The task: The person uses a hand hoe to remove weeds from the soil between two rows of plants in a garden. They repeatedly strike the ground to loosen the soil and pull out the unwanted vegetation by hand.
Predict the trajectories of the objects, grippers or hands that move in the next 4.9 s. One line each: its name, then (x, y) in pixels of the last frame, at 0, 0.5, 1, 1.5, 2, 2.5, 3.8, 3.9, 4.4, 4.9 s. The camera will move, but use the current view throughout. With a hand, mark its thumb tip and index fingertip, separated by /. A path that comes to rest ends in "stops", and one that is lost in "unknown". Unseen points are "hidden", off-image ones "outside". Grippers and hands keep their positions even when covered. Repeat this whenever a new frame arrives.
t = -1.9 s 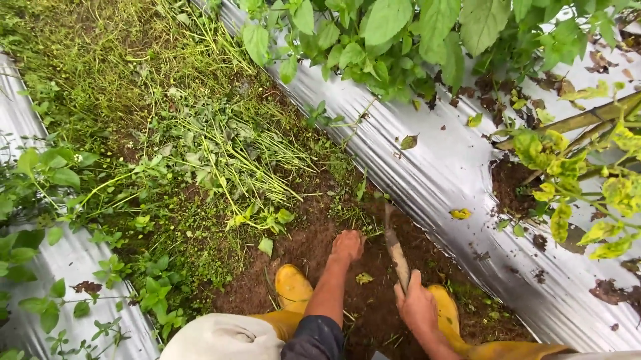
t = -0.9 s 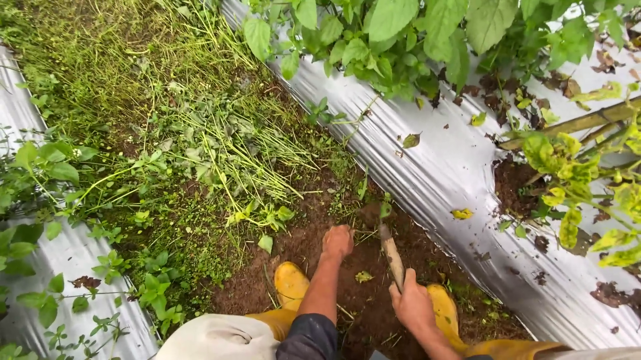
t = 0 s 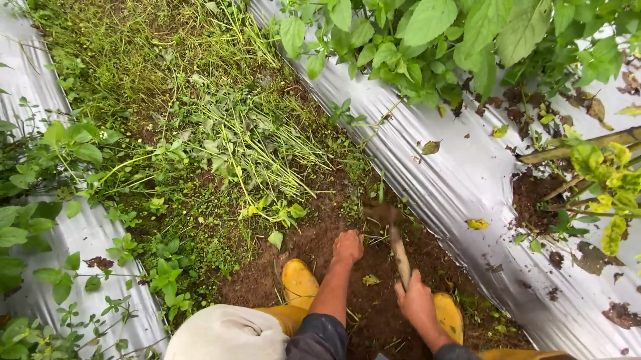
hand hoe with wooden handle: (396, 240) (389, 226) (392, 231) (392, 229) (376, 204) (383, 211) (350, 261) (346, 249) (341, 206) (353, 192)
left hand: (361, 235)/(358, 242) (361, 239)/(360, 245) (362, 238)/(358, 244) (361, 239)/(359, 241) (362, 243)/(361, 245) (362, 243)/(359, 242) (329, 224)/(327, 231) (319, 216)/(319, 222) (306, 225)/(308, 227) (299, 230)/(300, 232)
right hand: (396, 282)/(408, 277) (393, 264)/(404, 259) (397, 270)/(409, 266) (397, 267)/(410, 257) (381, 225)/(387, 230) (393, 231)/(400, 243) (350, 285)/(353, 298) (346, 274)/(352, 288) (341, 236)/(353, 243) (351, 219)/(362, 231)

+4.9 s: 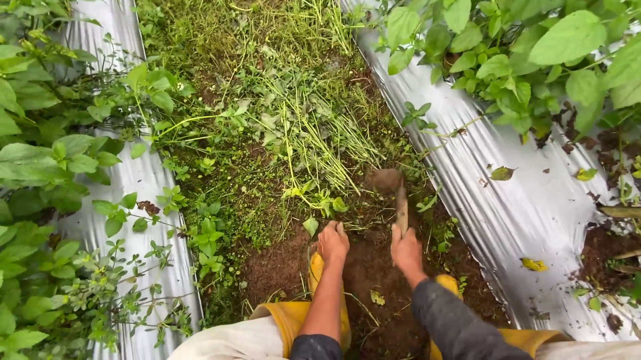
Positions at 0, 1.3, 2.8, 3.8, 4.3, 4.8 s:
hand hoe with wooden handle: (402, 202) (380, 224) (352, 255) (365, 217) (367, 207) (354, 221)
left hand: (338, 226)/(338, 228) (352, 237)/(353, 229) (325, 235)/(324, 228) (316, 245)/(316, 240) stops
right hand: (394, 228)/(400, 243) (379, 254)/(385, 264) (352, 282)/(356, 293) (364, 235)/(371, 247) (356, 228)/(365, 240) (353, 236)/(363, 245)

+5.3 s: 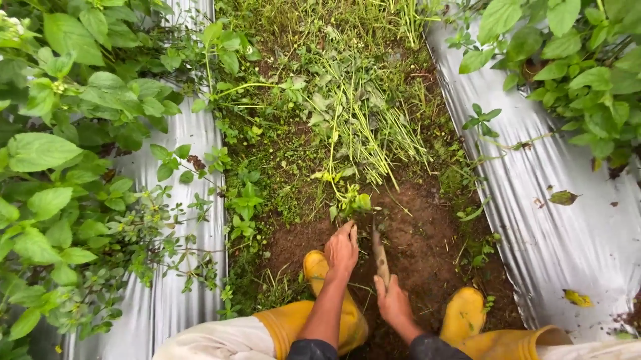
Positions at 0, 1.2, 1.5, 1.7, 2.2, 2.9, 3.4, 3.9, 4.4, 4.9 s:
hand hoe with wooden handle: (379, 250) (394, 249) (385, 253) (422, 230) (411, 229) (376, 246) (390, 211) (385, 179) (393, 200) (374, 190)
bunch of leafy yellow-green weeds: (345, 194) (345, 194) (345, 194) (345, 194) (345, 194) (345, 194) (348, 182) (347, 153) (353, 175) (351, 189)
left hand: (353, 224)/(352, 217) (356, 241)/(360, 215) (357, 249)/(366, 222) (353, 248)/(356, 229) (357, 251)/(356, 231) (344, 236)/(345, 245) (345, 237)/(343, 233) (347, 237)/(344, 235) (345, 235)/(343, 234) (348, 234)/(344, 242)
right hand: (377, 273)/(384, 279) (389, 278)/(396, 287) (383, 286)/(391, 290) (409, 250)/(405, 264) (407, 247)/(404, 262) (378, 276)/(387, 283) (383, 234)/(391, 246) (373, 212)/(375, 222) (383, 226)/(385, 237) (376, 210)/(385, 222)

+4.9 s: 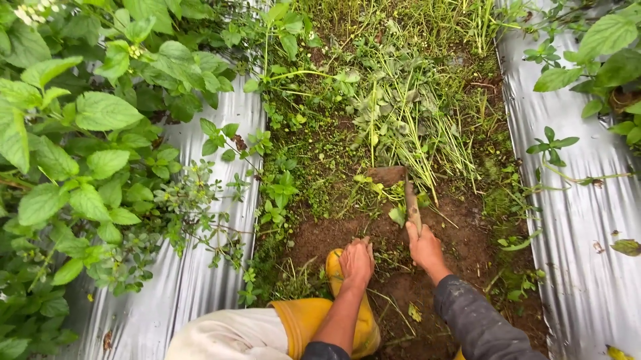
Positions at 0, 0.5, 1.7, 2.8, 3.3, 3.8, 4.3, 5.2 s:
hand hoe with wooden handle: (411, 200) (404, 246) (411, 215) (408, 213) (410, 213) (384, 210) (413, 202) (382, 204)
bunch of leafy yellow-green weeds: (386, 194) (382, 226) (382, 219) (379, 233) (376, 236) (374, 232) (372, 235) (370, 238)
left hand: (375, 239)/(368, 246) (368, 243)/(368, 235) (370, 244)/(364, 242) (355, 249)/(350, 244) (370, 248)/(354, 243) (373, 260)/(354, 239) (374, 254)/(358, 241) (371, 248)/(360, 242)
right hand: (410, 221)/(415, 234) (402, 273)/(409, 284) (396, 239)/(402, 251) (401, 233)/(403, 247) (399, 230)/(399, 244) (389, 227)/(394, 240) (397, 222)/(398, 236) (375, 218)/(384, 231)

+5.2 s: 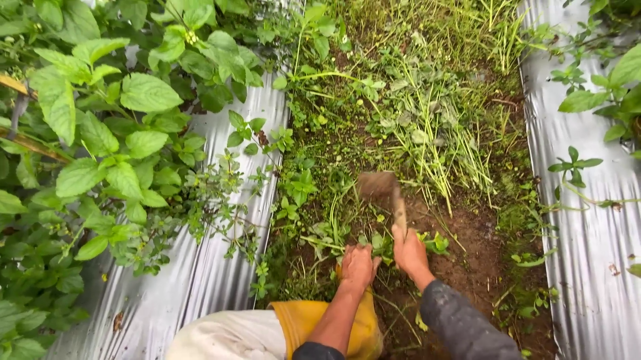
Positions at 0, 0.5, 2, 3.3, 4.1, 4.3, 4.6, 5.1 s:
hand hoe with wooden handle: (399, 209) (418, 199) (395, 225) (409, 239) (405, 230) (403, 231) (391, 228) (377, 226)
bunch of leafy yellow-green weeds: (381, 243) (381, 241) (384, 243) (390, 254) (388, 252) stops
left hand: (381, 253)/(370, 246) (380, 258)/(371, 251) (381, 258)/(372, 248) (377, 263)/(380, 260) stops
right hand: (392, 221)/(399, 236) (401, 223)/(406, 234) (393, 250)/(401, 261) (406, 259)/(413, 270) (402, 251)/(406, 266) (406, 248)/(409, 260) (396, 245)/(403, 257) (381, 247)/(392, 257)

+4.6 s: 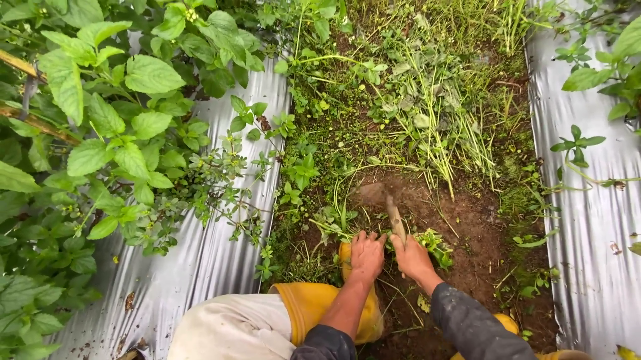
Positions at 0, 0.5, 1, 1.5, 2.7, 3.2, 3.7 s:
hand hoe with wooden handle: (394, 215) (379, 213) (424, 251) (500, 247) (435, 278) (491, 270) (429, 283)
bunch of leafy yellow-green weeds: (389, 239) (389, 238) (406, 256) (412, 255) (410, 262) (409, 255) (402, 265)
left hand: (380, 248)/(384, 242) (383, 253)/(384, 246) (394, 259)/(407, 248) (426, 267)/(413, 253) (415, 260)/(390, 261) (425, 295)/(397, 298) (395, 253)/(377, 269)
right hand: (398, 231)/(405, 244) (383, 234)/(395, 244) (427, 281)/(434, 281) (477, 263)/(465, 273) (429, 302)/(432, 316) (474, 285)/(465, 297) (421, 314)/(428, 321)

